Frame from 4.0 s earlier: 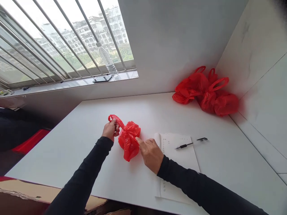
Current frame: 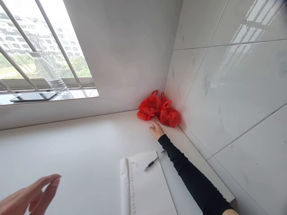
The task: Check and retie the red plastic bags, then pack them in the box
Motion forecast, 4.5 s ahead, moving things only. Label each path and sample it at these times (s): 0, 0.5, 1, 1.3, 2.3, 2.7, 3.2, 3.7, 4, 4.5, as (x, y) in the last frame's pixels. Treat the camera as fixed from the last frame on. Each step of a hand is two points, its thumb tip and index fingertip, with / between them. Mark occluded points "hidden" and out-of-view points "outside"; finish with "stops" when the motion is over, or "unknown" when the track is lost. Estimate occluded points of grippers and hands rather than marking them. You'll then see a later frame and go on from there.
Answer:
red plastic bag: (150, 106) (150, 106) (147, 106) (130, 125) (105, 152) (107, 151) (104, 156) (103, 157) (101, 159) (110, 158)
right hand: (151, 128)/(148, 123) (149, 124)/(150, 122) (145, 111)/(146, 108) (129, 140)/(130, 131) (130, 130)/(129, 132) (129, 132)/(131, 135) (119, 146)/(114, 143) (116, 160)/(114, 160) (119, 152)/(116, 152) (117, 166)/(114, 168)

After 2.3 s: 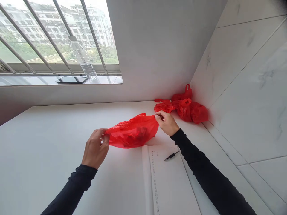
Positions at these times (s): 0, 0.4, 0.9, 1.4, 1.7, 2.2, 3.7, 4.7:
red plastic bag: (132, 133) (134, 132) (132, 136) (130, 137) (129, 139) (137, 139) (135, 140) (138, 141)
left hand: (109, 135)/(112, 132) (109, 131)/(109, 134) (116, 132)/(116, 134) (128, 137)/(119, 135) (119, 132)/(118, 138) (133, 145)/(127, 141) (123, 134)/(124, 141) (121, 132)/(134, 134)
right hand: (154, 116)/(152, 118) (153, 118)/(153, 121) (143, 129)/(138, 126) (139, 142)/(137, 142) (142, 136)/(139, 135) (140, 147)/(137, 148) (152, 129)/(151, 126) (158, 135)/(156, 136)

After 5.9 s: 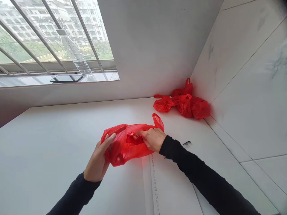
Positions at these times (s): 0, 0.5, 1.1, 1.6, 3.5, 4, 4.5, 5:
red plastic bag: (131, 144) (129, 146) (134, 135) (129, 152) (134, 170) (124, 171) (128, 168) (131, 169)
left hand: (118, 134)/(115, 147) (120, 135)/(121, 139) (97, 129)/(91, 125) (120, 152)/(120, 141) unknown
right hand: (146, 138)/(138, 135) (143, 144)/(136, 143) (154, 118)/(154, 117) (130, 151)/(117, 143) (130, 144)/(127, 137) (125, 164)/(122, 160) (127, 151)/(120, 137) (126, 150)/(128, 149)

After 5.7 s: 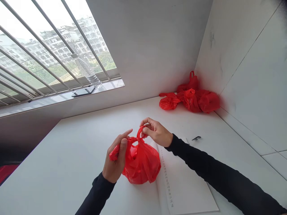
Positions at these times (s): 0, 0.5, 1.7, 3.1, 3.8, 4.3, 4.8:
red plastic bag: (140, 162) (130, 155) outside outside hidden hidden hidden
red plastic bag: (190, 100) (190, 100) (190, 100) (190, 100) (190, 100) (186, 97) (179, 103)
left hand: (125, 140)/(132, 133) (103, 138)/(101, 148) outside outside unknown
right hand: (141, 131)/(141, 129) (144, 145)/(141, 146) outside outside (143, 199)/(133, 190) (182, 104)/(182, 101) (179, 95)/(177, 90)

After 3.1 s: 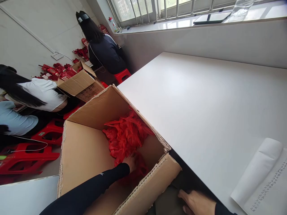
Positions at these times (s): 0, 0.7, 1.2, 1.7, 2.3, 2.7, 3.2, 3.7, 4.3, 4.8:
right hand: (189, 209)/(182, 200) (264, 158)/(245, 139) outside unknown

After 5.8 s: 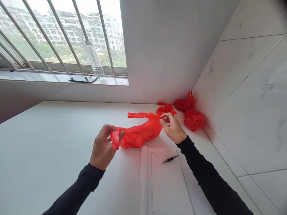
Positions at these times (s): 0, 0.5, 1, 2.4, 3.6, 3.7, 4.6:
red plastic bag: (138, 133) (139, 137) (142, 137) (142, 138) (143, 138) (143, 139) (144, 131)
left hand: (123, 131)/(117, 133) (127, 135)/(129, 136) (133, 137)/(128, 134) (129, 125)/(135, 125) stops
right hand: (161, 118)/(162, 117) (147, 133)/(148, 138) (153, 132)/(152, 128) (154, 141)/(154, 142) (150, 139)/(143, 137) (150, 140)/(144, 138) (177, 112)/(176, 111)

